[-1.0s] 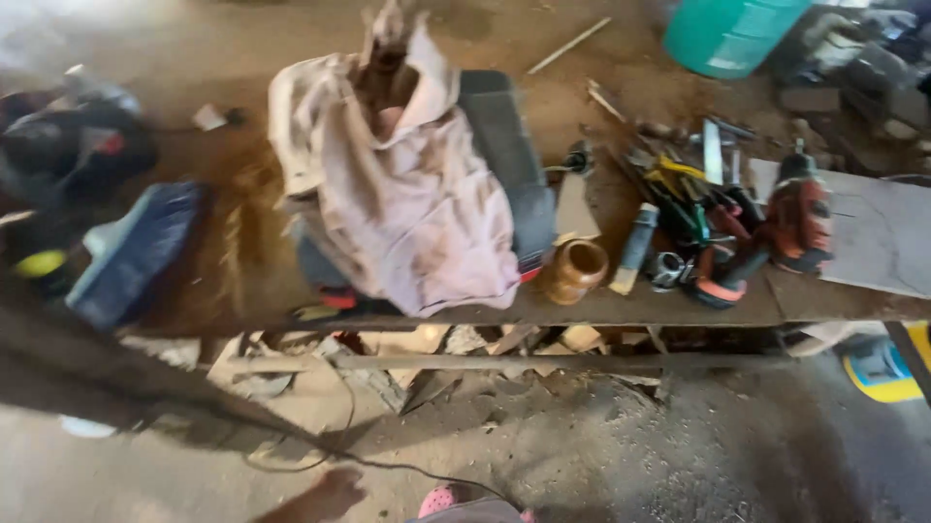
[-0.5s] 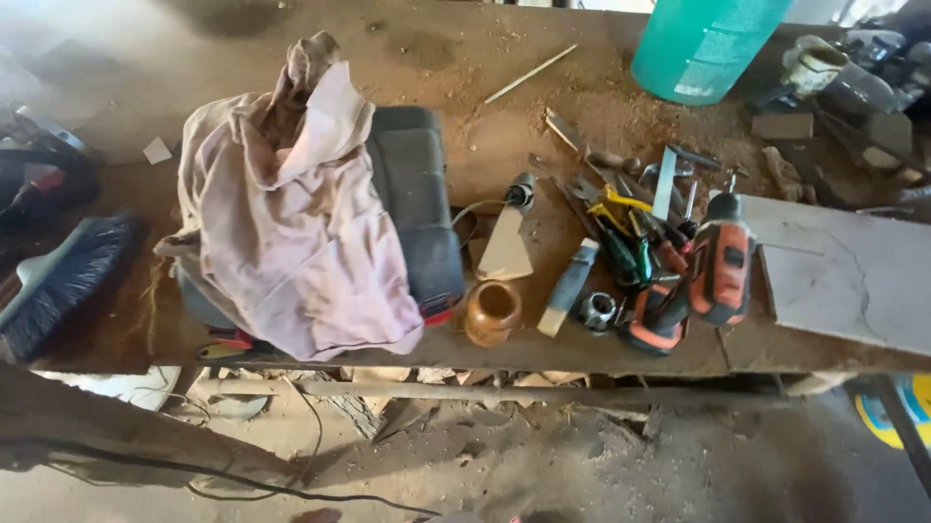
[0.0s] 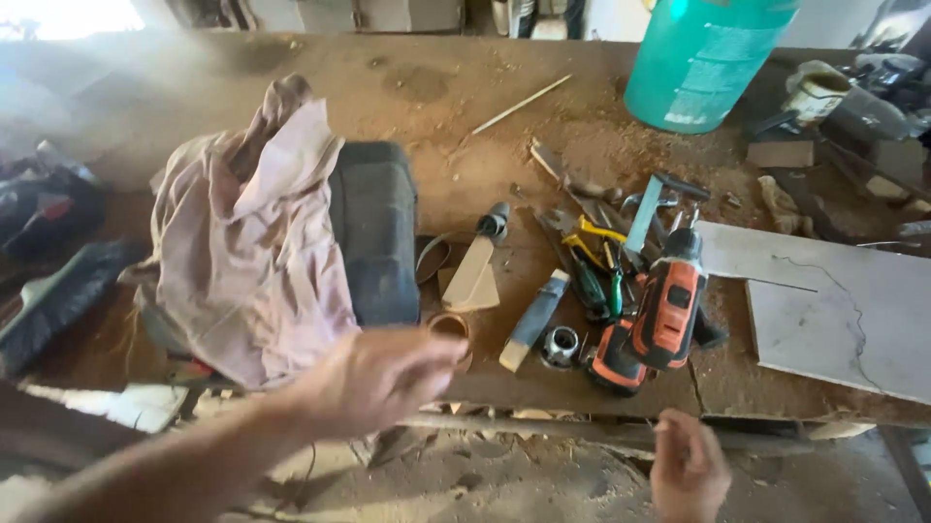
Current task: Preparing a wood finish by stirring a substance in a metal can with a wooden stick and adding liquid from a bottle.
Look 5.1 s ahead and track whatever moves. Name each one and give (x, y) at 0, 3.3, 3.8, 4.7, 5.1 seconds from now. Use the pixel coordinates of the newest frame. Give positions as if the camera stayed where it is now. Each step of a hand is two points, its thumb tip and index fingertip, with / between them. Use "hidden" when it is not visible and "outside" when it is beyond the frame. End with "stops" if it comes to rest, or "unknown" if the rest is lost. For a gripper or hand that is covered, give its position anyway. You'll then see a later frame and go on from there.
thin wooden stick: (521, 105) outside outside outside outside
left hand: (434, 357)/(441, 385) outside unknown
right hand: (664, 423)/(665, 417) outside outside outside outside

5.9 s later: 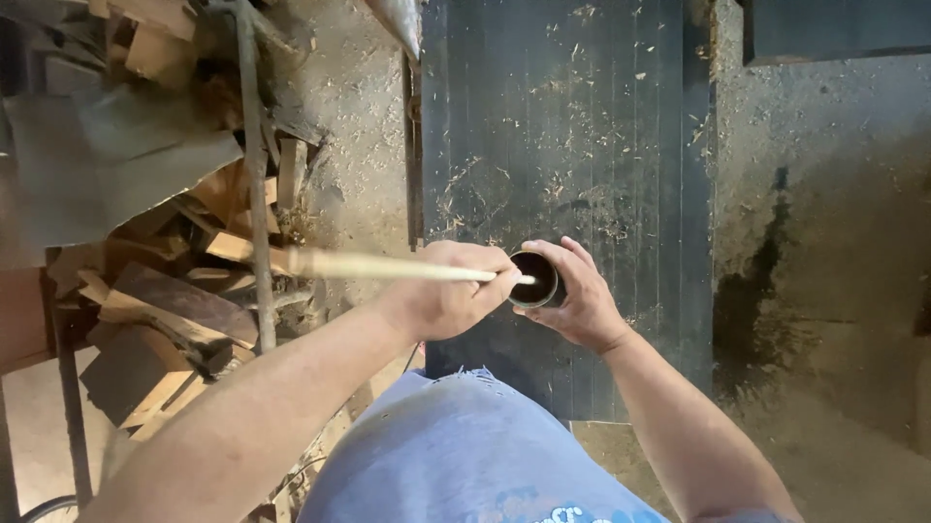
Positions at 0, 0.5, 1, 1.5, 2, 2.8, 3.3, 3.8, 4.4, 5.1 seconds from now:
thin wooden stick: (429, 270) (462, 323) (479, 284) (440, 352) (428, 332) (463, 355) (388, 245) (457, 270) (469, 355) (438, 303)
left hand: (513, 265)/(493, 290) (509, 290)/(494, 305) (492, 283)/(484, 293) (508, 287)/(497, 308) (504, 291)/(500, 303) (516, 292)/(501, 308) (484, 262)/(481, 296) (495, 280)/(478, 295) (492, 292)/(475, 312) (493, 301)/(472, 319)
right hand: (518, 314)/(527, 246) (516, 310)/(526, 246) (518, 312)/(527, 247) (521, 309)/(530, 244) (516, 308)/(527, 245) (517, 307)/(528, 247) (504, 307)/(529, 251) (500, 310)/(523, 257) (498, 312)/(523, 258) (495, 315)/(516, 254)

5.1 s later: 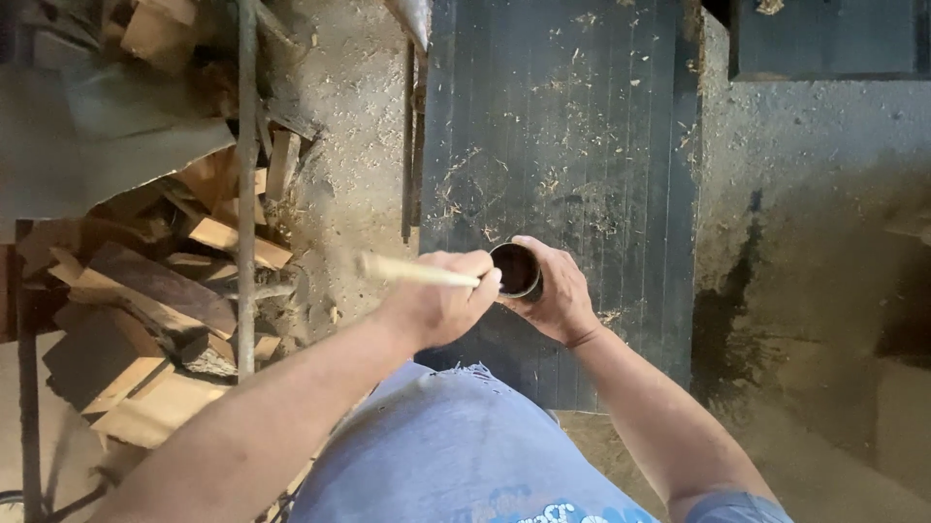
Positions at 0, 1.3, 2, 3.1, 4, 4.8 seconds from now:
thin wooden stick: (439, 276) (433, 265) (465, 323) (495, 269) (456, 336) (450, 339)

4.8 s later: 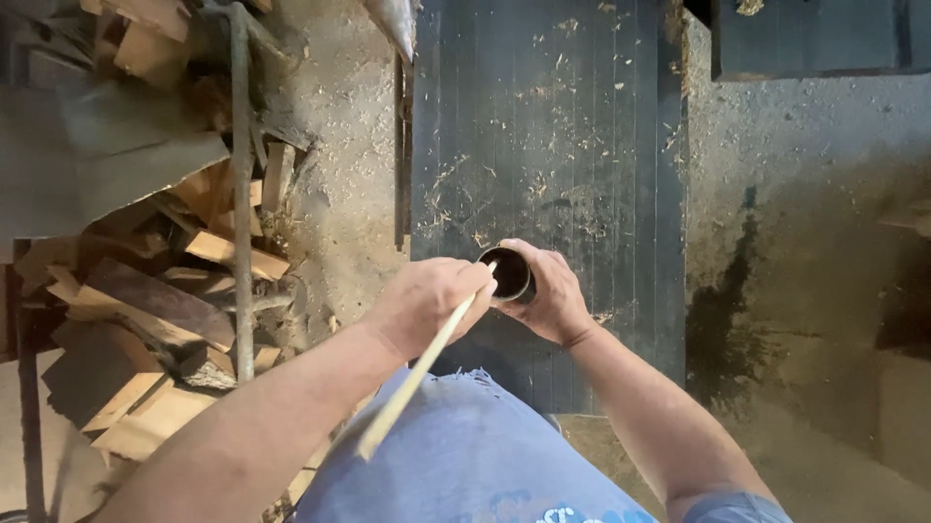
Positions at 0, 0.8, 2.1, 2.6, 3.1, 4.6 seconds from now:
thin wooden stick: (436, 346) (407, 324) (365, 282) (379, 278) (391, 318) (394, 383)
left hand: (486, 284)/(470, 300) (487, 268)/(476, 293) (453, 274)/(446, 305) (458, 285)/(444, 306) (478, 298)/(460, 316) (459, 320)/(461, 319)

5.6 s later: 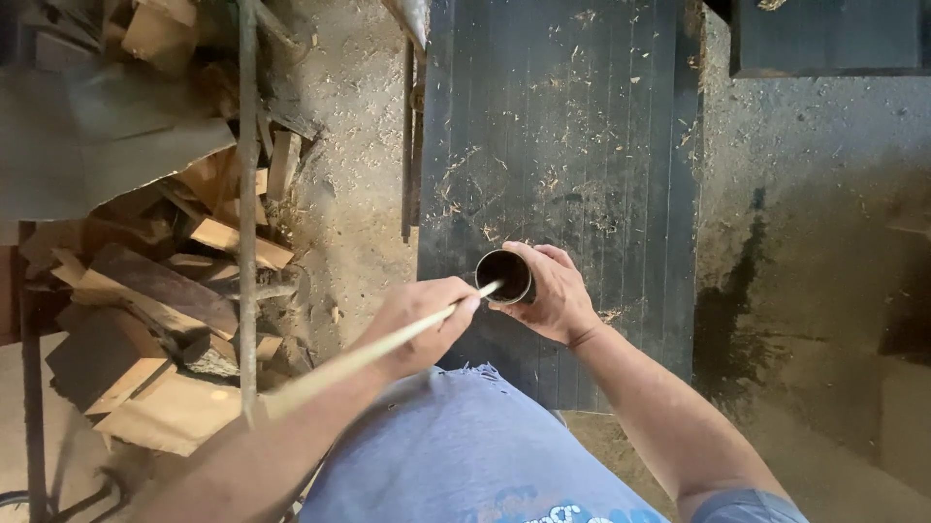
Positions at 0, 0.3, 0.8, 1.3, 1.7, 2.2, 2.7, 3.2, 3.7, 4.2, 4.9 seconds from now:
thin wooden stick: (390, 343) (379, 338) (403, 348) (402, 207) (353, 299) (398, 343) (410, 350) (422, 378) (405, 340) (380, 277) (423, 333)
left hand: (473, 296)/(475, 306) (471, 279)/(474, 291) (481, 291)/(472, 311) (466, 252)/(462, 277) (454, 268)/(462, 279) (476, 295)/(468, 313) (482, 297)/(476, 307) (490, 305)/(475, 319) (475, 281)/(463, 305) (472, 268)/(460, 295) (474, 276)/(461, 300)

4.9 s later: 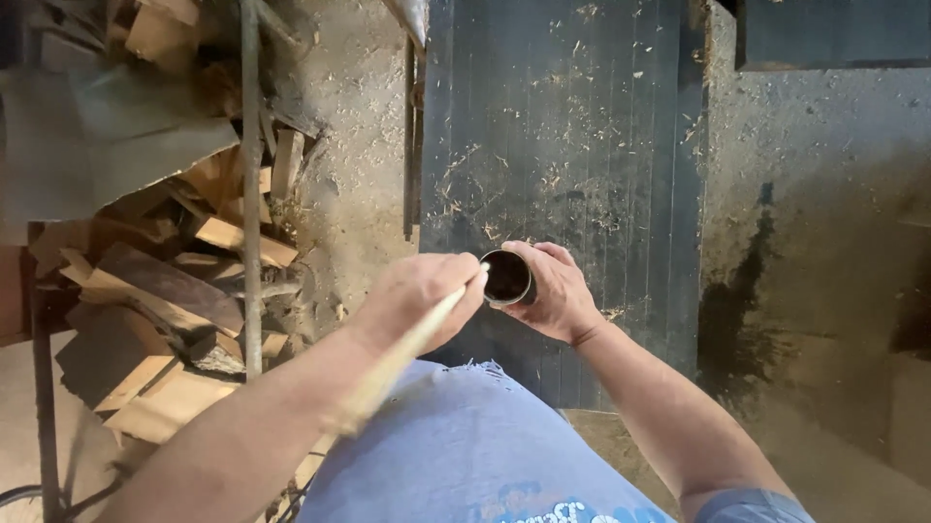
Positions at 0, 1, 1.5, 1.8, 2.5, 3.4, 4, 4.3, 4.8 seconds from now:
thin wooden stick: (422, 334) (376, 329) (413, 196) (350, 248) (412, 218) (422, 354) (435, 347) (399, 302) (442, 338)
left hand: (472, 276)/(459, 300) (474, 271)/(471, 295) (470, 253)/(458, 270) (445, 247)/(459, 268) (473, 258)/(460, 281) (478, 283)/(469, 304) (477, 280)/(462, 303) (473, 279)/(453, 306) (473, 277)/(463, 302)

